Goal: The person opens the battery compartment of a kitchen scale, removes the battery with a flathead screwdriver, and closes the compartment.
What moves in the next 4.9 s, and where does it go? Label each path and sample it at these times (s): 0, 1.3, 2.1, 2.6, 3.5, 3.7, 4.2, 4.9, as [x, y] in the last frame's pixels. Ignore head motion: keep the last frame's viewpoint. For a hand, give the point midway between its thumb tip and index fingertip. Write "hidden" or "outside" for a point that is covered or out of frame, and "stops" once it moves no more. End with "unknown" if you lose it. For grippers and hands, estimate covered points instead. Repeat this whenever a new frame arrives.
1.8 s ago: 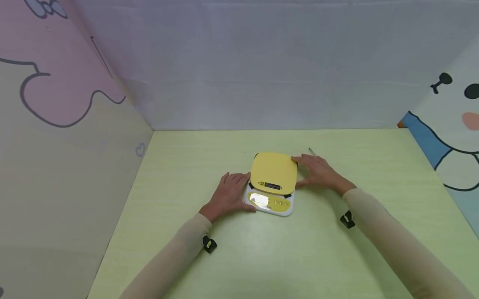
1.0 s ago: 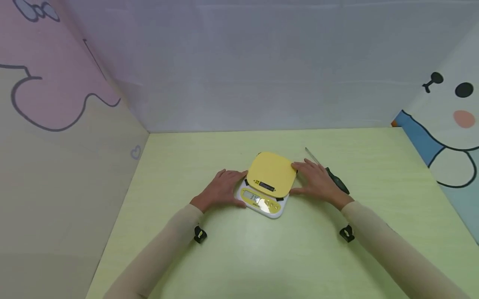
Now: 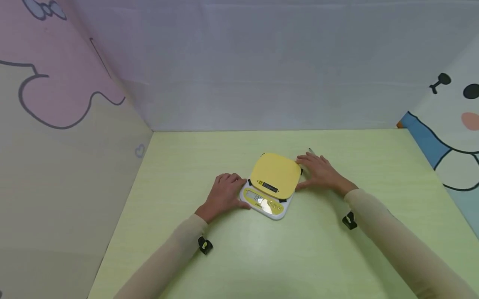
left hand: [247, 195] [246, 180] [246, 195] [248, 198] [247, 189] [247, 187] [245, 185] [243, 180]
right hand: [295, 175] [300, 191] [297, 181] [297, 181] [300, 190] [299, 191] [299, 194] [306, 185]

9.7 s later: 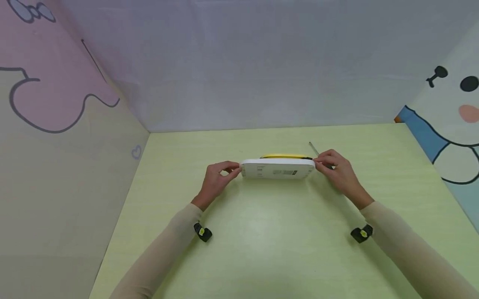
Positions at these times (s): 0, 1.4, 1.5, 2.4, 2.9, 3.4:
left hand: [240, 169] [242, 170] [242, 169] [240, 158] [240, 161] [240, 166]
right hand: [313, 163] [316, 169] [316, 169] [310, 159] [306, 158] [303, 160]

